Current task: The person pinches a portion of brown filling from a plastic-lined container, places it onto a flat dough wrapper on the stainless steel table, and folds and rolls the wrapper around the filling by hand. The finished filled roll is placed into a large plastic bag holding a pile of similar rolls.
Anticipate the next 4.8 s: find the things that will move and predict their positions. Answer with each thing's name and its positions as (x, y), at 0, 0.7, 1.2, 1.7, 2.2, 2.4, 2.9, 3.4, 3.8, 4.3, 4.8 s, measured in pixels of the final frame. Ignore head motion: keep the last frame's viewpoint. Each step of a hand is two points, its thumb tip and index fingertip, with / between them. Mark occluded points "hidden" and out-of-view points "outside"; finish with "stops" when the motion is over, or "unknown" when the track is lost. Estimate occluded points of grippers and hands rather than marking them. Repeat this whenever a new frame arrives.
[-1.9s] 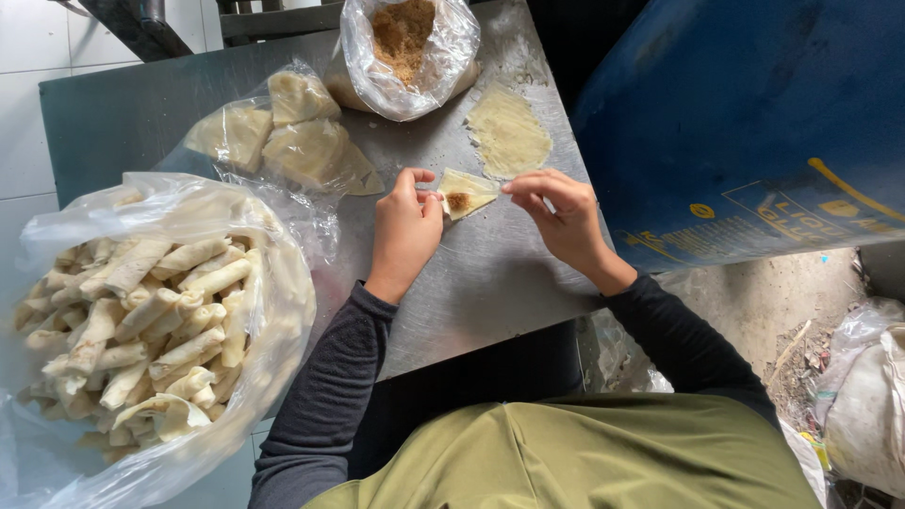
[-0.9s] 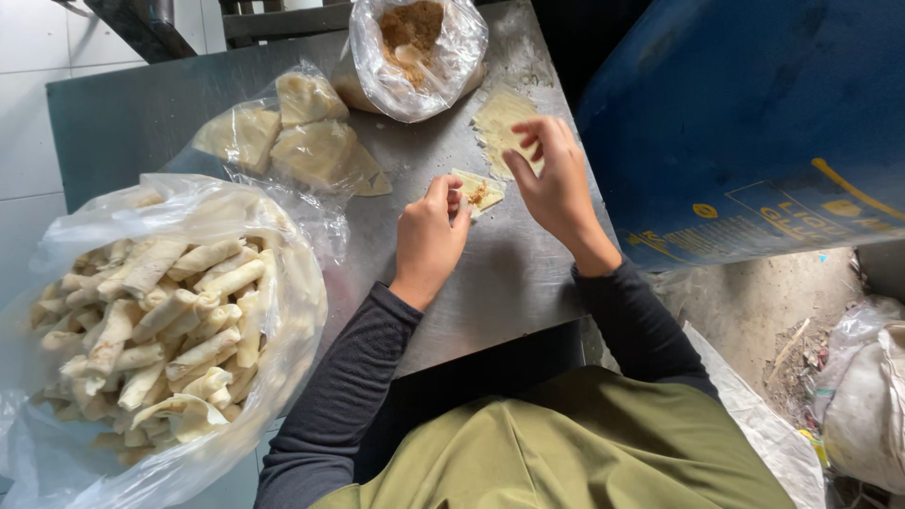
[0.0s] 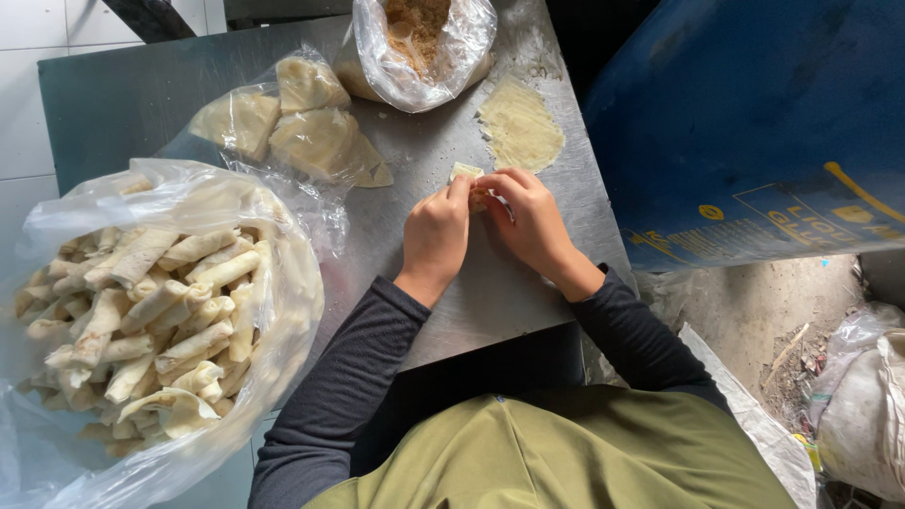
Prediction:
thin dough wrapper: (471, 184) (467, 176) (462, 176) (456, 174) (450, 164) (455, 165) (440, 147) (300, 203) (126, 197) hidden hidden
left hand: (467, 197)/(469, 184) (466, 193)/(461, 187) (456, 190)/(455, 189) (444, 176)/(451, 173) (446, 158)/(436, 159) (456, 170)/(450, 166) (419, 120)/(398, 112) (440, 187)/(420, 160) (478, 195)/(464, 174) (506, 162)/(479, 149) (508, 138)/(478, 103)
right hand: (487, 201)/(480, 185) (478, 182)/(475, 179) (480, 191)/(474, 179) (458, 166)/(461, 158) (454, 157)/(456, 149) (460, 167)/(460, 157) (432, 122)/(440, 118) (322, 220)/(326, 193) (125, 213)/(119, 178) (552, 126)/(561, 111) (595, 82)/(564, 44)

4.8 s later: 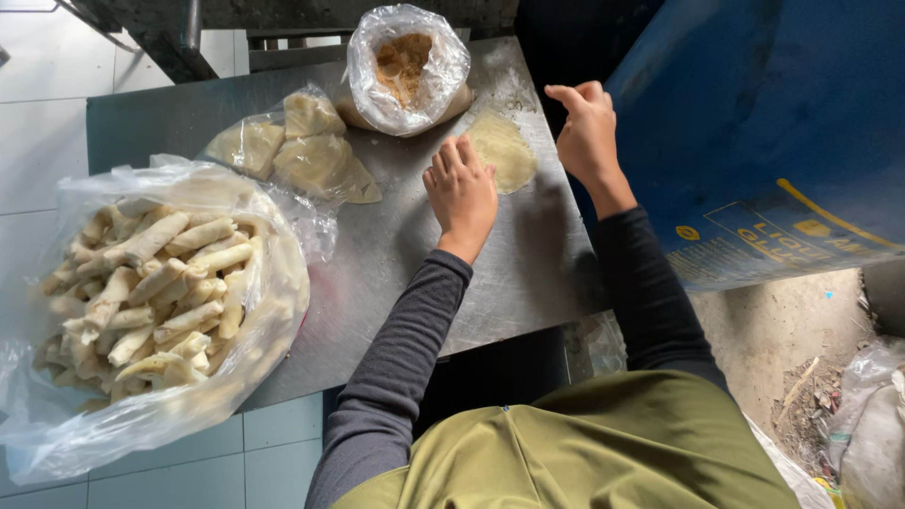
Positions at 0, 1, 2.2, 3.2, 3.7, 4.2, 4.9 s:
left hand: (494, 167)/(466, 136) (502, 193)/(466, 156) (494, 192)/(468, 154) (503, 197)/(477, 157) stops
right hand: (570, 116)/(540, 84) (559, 118)/(508, 99) (543, 156)/(493, 156) unknown

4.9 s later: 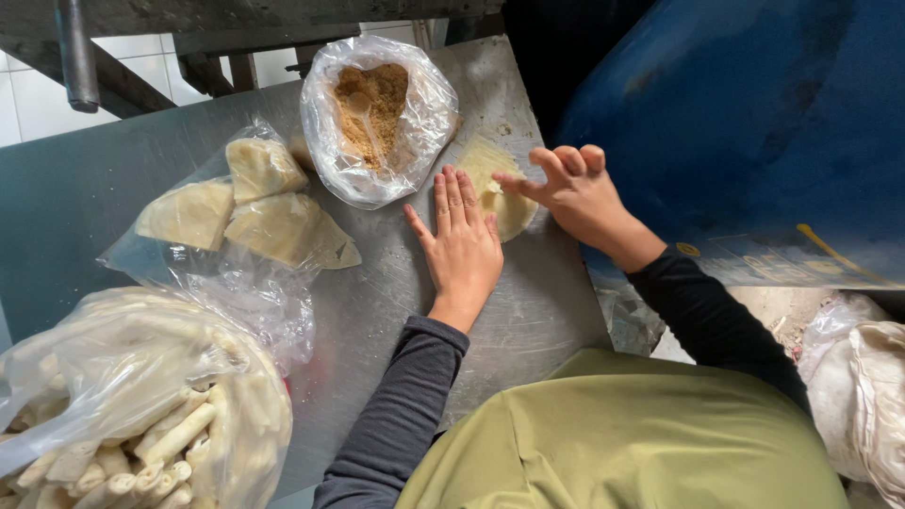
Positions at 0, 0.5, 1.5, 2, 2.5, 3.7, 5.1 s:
small clear plastic spoon: (368, 124) (368, 124) (368, 124) (368, 124) (368, 124) (368, 124) (358, 75)
thin dough wrapper: hidden hidden hidden hidden (484, 184) (494, 202) (450, 255)
left hand: (491, 215)/(458, 172) (491, 216)/(457, 173) (493, 216)/(458, 173) (494, 210)/(454, 169) (468, 222)/(469, 199) (471, 219)/(472, 204) (420, 257)/(414, 254)
right hand: (553, 180)/(499, 173) (524, 180)/(477, 182) (539, 102)/(503, 80) (568, 111)/(557, 101) (528, 203)/(482, 184) (502, 186)/(506, 179) (358, 54)/(371, 49)

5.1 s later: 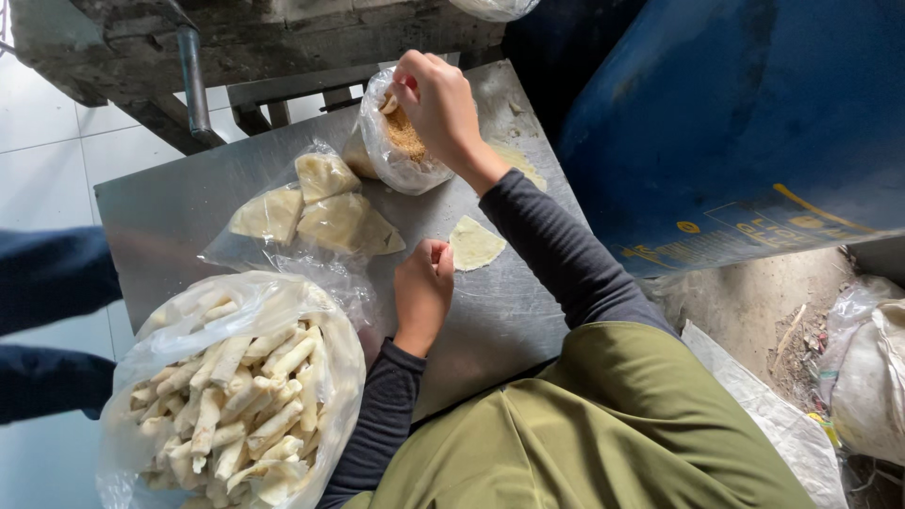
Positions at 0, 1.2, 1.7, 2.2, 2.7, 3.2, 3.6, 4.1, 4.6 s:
small clear plastic spoon: (392, 102) (428, 115) (484, 170) (488, 242) (495, 252) (419, 104) (403, 136) stops
left hand: (450, 248)/(444, 247) (447, 251)/(440, 243) (444, 253)/(438, 242) (448, 254)/(441, 241) (446, 247)/(444, 240) (460, 255)/(453, 241) (466, 259)/(463, 254) (469, 271)/(469, 262) (464, 265)/(470, 259)
right hand: (393, 84)/(403, 80) (453, 79)/(443, 85) (534, 151)/(520, 155) (528, 239)/(516, 238) (543, 262)/(529, 262) (455, 156)/(444, 118) (501, 245)/(508, 235) (503, 239)/(507, 236) (480, 263)/(475, 246)

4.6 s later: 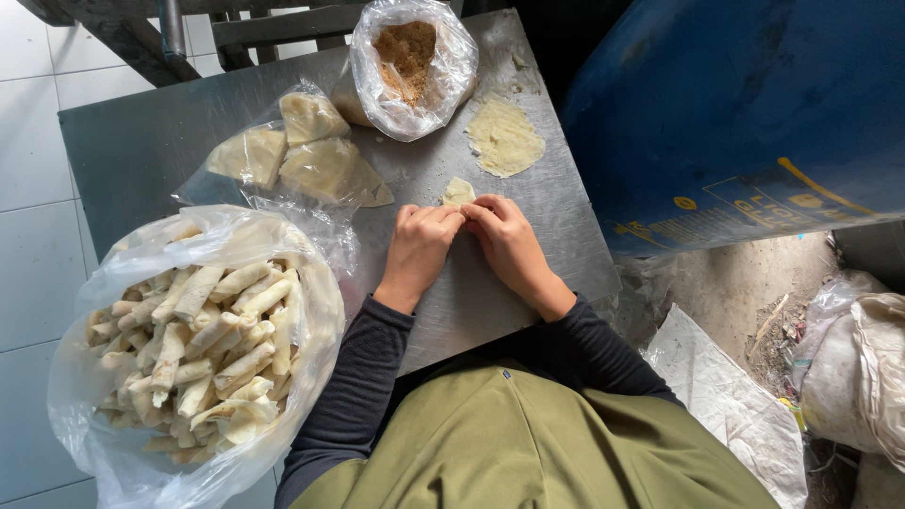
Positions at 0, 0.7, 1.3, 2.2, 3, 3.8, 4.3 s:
thin dough wrapper: (460, 199) (457, 197) (457, 196) (448, 183) hidden hidden hidden
left hand: (455, 225)/(461, 220) (454, 217)/(453, 212) (456, 205)/(445, 202) (434, 164)/(417, 155) (478, 197)/(465, 180) (483, 147)/(485, 138) (447, 154)/(455, 150)
right hand: (471, 224)/(467, 206) (466, 210)/(469, 204) (467, 204)/(472, 195) (447, 156)/(457, 144) (149, 396)/(118, 356) (509, 137)/(511, 135) (491, 121)/(488, 118)

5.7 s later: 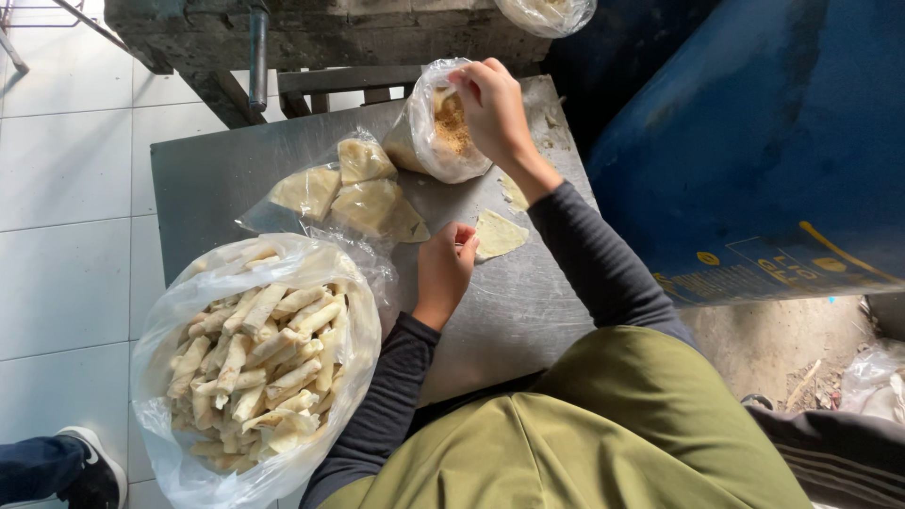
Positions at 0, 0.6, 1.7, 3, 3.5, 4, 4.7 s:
small clear plastic spoon: (445, 95) (480, 122) (516, 244) (443, 132) stops
thin dough wrapper: (496, 235) (496, 235) (493, 239) (487, 233) (485, 229) (481, 224) (481, 222)
left hand: (477, 237)/(470, 234) (473, 236)/(468, 231) (468, 236)/(464, 228) (488, 252)/(486, 247) (480, 228)/(477, 225) (479, 234)/(479, 236) (477, 225)/(469, 226)
right hand: (454, 72)/(449, 70) (507, 100)/(495, 108) (562, 243)/(551, 238) (499, 257)/(492, 246) (489, 238)/(500, 219) (491, 230)/(491, 229) (490, 220)/(499, 215)

